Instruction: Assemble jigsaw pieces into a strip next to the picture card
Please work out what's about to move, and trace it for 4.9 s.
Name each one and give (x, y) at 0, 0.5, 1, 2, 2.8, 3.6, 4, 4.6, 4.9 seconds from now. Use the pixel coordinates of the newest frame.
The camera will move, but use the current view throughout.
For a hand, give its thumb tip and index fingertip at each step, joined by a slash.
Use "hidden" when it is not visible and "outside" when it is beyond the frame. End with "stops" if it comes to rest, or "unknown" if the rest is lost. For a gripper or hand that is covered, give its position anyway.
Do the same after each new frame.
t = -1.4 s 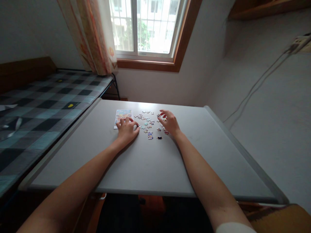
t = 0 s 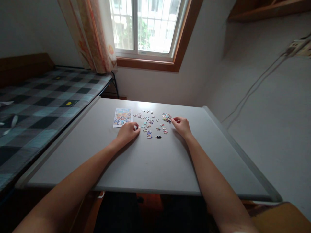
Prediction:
dark blue and cream jigsaw piece: hidden hidden hidden hidden hidden (135, 118) (136, 118) (141, 122) (145, 130)
blue and white jigsaw piece: hidden hidden hidden hidden hidden (137, 128) (138, 129) (147, 126) (166, 132)
left hand: (139, 129)/(139, 128) (139, 129)/(138, 130) (139, 129)/(138, 129) (138, 124)/(137, 126) (139, 124)/(138, 124) (137, 117)/(135, 117) (136, 118)/(136, 117) (142, 122)/(141, 121) (144, 130)/(144, 129)
right hand: (171, 119)/(171, 122) (168, 125)/(167, 126) (168, 125)/(167, 126) (142, 118)/(142, 117) (142, 120)/(144, 119) (138, 129)/(139, 126) (137, 130)/(137, 127) (148, 127)/(148, 126) (166, 131)/(165, 130)

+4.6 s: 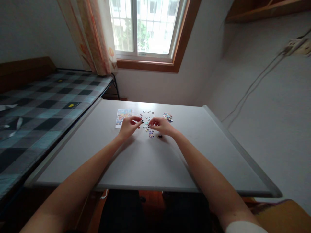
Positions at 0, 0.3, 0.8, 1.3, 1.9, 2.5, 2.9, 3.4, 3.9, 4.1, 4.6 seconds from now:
dark blue and cream jigsaw piece: (142, 122) (146, 130) (144, 134) (144, 134) (143, 135) (143, 135) (140, 136) stops
blue and white jigsaw piece: (149, 126) (167, 131) (168, 135) stops
left hand: (143, 122)/(142, 121) (146, 130)/(145, 129) (144, 133)/(144, 133) (144, 137)/(143, 133) (143, 137)/(141, 135) (143, 137)/(143, 134) (141, 136)/(140, 135) (140, 138)/(139, 136) (140, 137)/(141, 135) (141, 137)/(143, 135) (139, 137)/(140, 136)
right hand: (149, 127)/(149, 126) (167, 130)/(166, 130) (168, 132)/(169, 133) (167, 130)/(167, 132) (153, 138)/(150, 133) (150, 141)/(148, 135) (148, 140)/(145, 132) (159, 130)/(157, 124) (163, 127)/(161, 124) (167, 125)/(165, 122) (167, 124)/(166, 122)

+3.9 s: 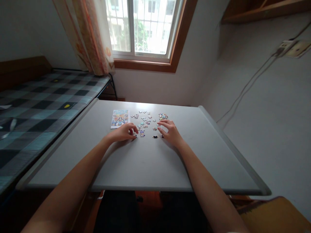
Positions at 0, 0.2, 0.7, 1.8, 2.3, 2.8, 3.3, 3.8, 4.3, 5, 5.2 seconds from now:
dark blue and cream jigsaw piece: (135, 137) (135, 137) (134, 137) (147, 132) (147, 132) (148, 133) (148, 135) stops
left hand: (135, 137)/(137, 135) (136, 137)/(138, 135) (135, 137)/(135, 136) (148, 134)/(147, 126) (147, 133)/(147, 129) (144, 135)/(145, 134) (145, 136)/(147, 135) (148, 140)/(150, 138) (147, 136)/(148, 134) (148, 142)/(152, 139) (148, 142)/(152, 139)
right hand: (158, 128)/(156, 124) (162, 125)/(160, 122) (162, 125)/(161, 122) (148, 133)/(145, 132) (150, 132)/(148, 133) (150, 132)/(149, 133) (156, 134)/(155, 133) (155, 138)/(155, 137) stops

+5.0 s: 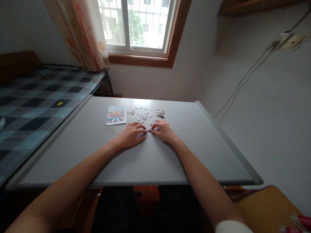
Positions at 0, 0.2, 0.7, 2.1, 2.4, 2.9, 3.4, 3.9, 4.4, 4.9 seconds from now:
dark blue and cream jigsaw piece: (147, 131) (147, 131) (147, 131) (146, 132) (146, 132) (145, 133) (145, 134) (149, 129) (154, 133) (153, 133)

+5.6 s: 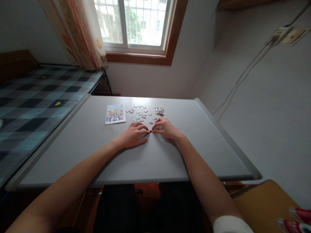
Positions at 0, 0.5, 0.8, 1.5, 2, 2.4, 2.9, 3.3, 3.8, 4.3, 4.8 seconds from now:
blue and white jigsaw piece: hidden hidden hidden (159, 129) (159, 130) (156, 129) (149, 126) (145, 129) stops
left hand: (147, 139)/(152, 134) (147, 139)/(152, 135) (147, 140)/(152, 135) (147, 136)/(149, 133) (146, 135)/(149, 133) (146, 136)/(148, 134) (133, 118)/(137, 117) (141, 129)/(145, 129) (143, 133)/(146, 131) (144, 131)/(144, 129) (145, 132)/(144, 129)
right hand: (153, 131)/(151, 130) (152, 131)/(152, 131) (152, 131)/(152, 131) (161, 130)/(161, 129) (161, 131)/(160, 130) (159, 130)/(159, 130) (151, 127)/(150, 127) (148, 130)/(147, 130) (153, 130)/(151, 128) (151, 131)/(150, 131) (151, 131)/(150, 131)

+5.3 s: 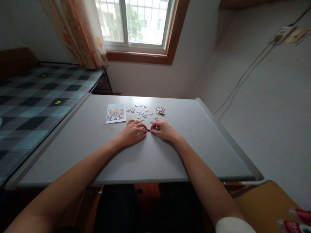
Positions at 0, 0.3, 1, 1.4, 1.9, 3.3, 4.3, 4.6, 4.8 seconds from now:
left hand: (146, 135)/(147, 134) (147, 135)/(148, 134) (139, 125)/(141, 125) (138, 127)/(138, 126) (139, 127)/(139, 127) (139, 128)/(139, 127) stops
right hand: (151, 131)/(151, 131) (151, 131)/(151, 131) (154, 131)/(153, 130) (152, 130)/(151, 131) (150, 130)/(149, 130) (150, 130)/(150, 129) (145, 133)/(142, 130) stops

